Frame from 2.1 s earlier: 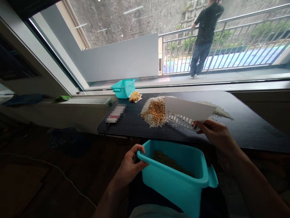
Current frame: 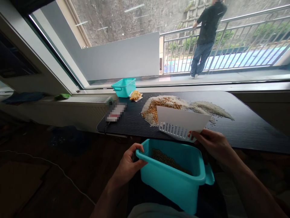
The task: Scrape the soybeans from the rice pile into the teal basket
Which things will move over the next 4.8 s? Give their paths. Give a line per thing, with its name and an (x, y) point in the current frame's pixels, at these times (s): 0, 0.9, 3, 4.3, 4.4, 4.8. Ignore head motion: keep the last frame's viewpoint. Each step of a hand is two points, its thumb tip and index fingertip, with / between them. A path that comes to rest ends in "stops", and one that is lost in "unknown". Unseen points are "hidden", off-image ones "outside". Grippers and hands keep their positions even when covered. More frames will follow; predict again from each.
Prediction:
teal plastic basket with beans: (172, 173) (172, 172) (217, 183) (185, 172) stops
white slotted plastic scraper: (181, 123) (201, 108) (247, 120) (197, 111) (198, 111) (197, 115)
left hand: (149, 158)/(142, 154) (150, 157)/(143, 154) (187, 163)/(174, 156) (161, 157)/(154, 153) (161, 157)/(154, 153) (159, 156)/(152, 153)
right hand: (190, 131)/(192, 138) (205, 116)/(203, 119) (252, 132)/(252, 136) (202, 118)/(203, 122) (203, 119)/(203, 124) (204, 125)/(203, 129)

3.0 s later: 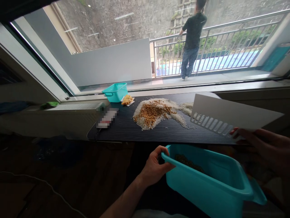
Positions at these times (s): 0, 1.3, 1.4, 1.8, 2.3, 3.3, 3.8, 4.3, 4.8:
teal plastic basket with beans: (208, 180) (178, 173) (178, 174) (176, 173) (160, 170) (167, 174) stops
white slotted plastic scraper: (229, 117) (186, 112) (187, 112) (186, 116) (171, 128) (187, 115) (185, 119) (192, 115) (199, 111)
left hand: (179, 164)/(167, 158) (155, 160)/(148, 157) (155, 160)/(148, 157) (152, 160)/(146, 157) (139, 161)/(133, 158) (144, 162)/(138, 159) stops
right hand: (234, 128)/(235, 132) (191, 118)/(192, 122) (191, 119)/(193, 123) (192, 125)/(192, 129) (182, 135)/(182, 137) (193, 122)/(194, 127) (190, 126)/(193, 132) unknown

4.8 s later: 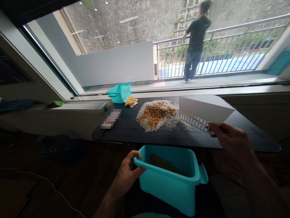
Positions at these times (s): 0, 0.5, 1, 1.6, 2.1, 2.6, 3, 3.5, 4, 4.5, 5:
white slotted plastic scraper: (202, 114) (193, 115) (189, 115) (186, 116) (167, 116) (164, 114) (178, 112) (190, 109) (190, 113) (186, 119) (154, 119)
right hand: (209, 123)/(210, 128) (199, 122)/(200, 126) (195, 121)/(195, 126) (191, 123)/(192, 127) (175, 123)/(177, 128) (171, 119)/(172, 125) (183, 118)/(184, 123) (197, 116)/(197, 119) (195, 120)/(195, 123) (192, 126)/(194, 131) (164, 125)/(165, 130)

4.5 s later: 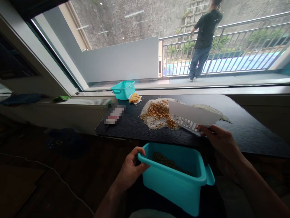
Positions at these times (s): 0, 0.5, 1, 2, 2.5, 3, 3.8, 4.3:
teal plastic basket with beans: (174, 176) (174, 175) (167, 172) (160, 172) (117, 154) (106, 152) (105, 153) (107, 155)
white slotted plastic scraper: (191, 118) (159, 117) (148, 117) (137, 116) (132, 116) (113, 119) (99, 124) (99, 111)
left hand: (150, 162)/(144, 158) (149, 163)/(144, 157) (146, 161)/(140, 156) (140, 161)/(134, 158) (103, 148)/(98, 148) (90, 147)/(86, 146) (86, 148)/(84, 146) (90, 149)/(86, 148)
right hand: (198, 126)/(199, 132) (169, 124)/(169, 129) (158, 124)/(159, 128) unknown

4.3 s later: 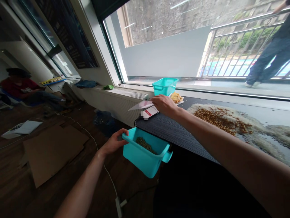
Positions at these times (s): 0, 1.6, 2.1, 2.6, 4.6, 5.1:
teal plastic basket with beans: (145, 151) (162, 165) (166, 168) (172, 176) hidden outside
white slotted plastic scraper: (142, 106) (150, 106) (172, 121) (215, 106) hidden hidden
smartphone with lit screen: (150, 111) (159, 122) (157, 121) (157, 118) (157, 119) (160, 119)
left hand: (132, 140)/(127, 137) (144, 150)/(140, 146) (149, 153)/(143, 148) (143, 154)/(137, 150) (157, 127)/(151, 117) (202, 151)/(215, 168)
right hand: (154, 102)/(150, 105) (161, 95)/(157, 99) (187, 111)/(183, 118) (236, 117)/(223, 118) unknown

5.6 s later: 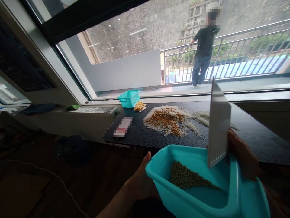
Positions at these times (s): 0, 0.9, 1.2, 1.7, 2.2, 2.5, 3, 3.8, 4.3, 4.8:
teal plastic basket with beans: (199, 185) (179, 191) (187, 190) (187, 190) (188, 190) (189, 191) (188, 189) (189, 190) (179, 188) (182, 188)
white slotted plastic scraper: (219, 124) (203, 126) (204, 128) (201, 126) (202, 130) (204, 129) (202, 129) (201, 130) (177, 136) (201, 128)
left hand: (150, 152)/(178, 172) (145, 163)/(163, 173) (152, 160)/(168, 166) (150, 162)/(165, 165) (152, 161)/(168, 163) (152, 160)/(168, 161) (151, 159)/(167, 159) (152, 159)/(165, 158) (146, 160)/(160, 160) (147, 159)/(161, 160)
right hand: (226, 129)/(217, 134) (214, 133)/(212, 133) (214, 133)/(212, 134) (210, 132)/(209, 132) (211, 134)/(211, 134) (215, 135)/(213, 134) (211, 133)/(210, 132) (211, 135)/(209, 134) (188, 140)/(188, 141) (207, 131)/(206, 132)

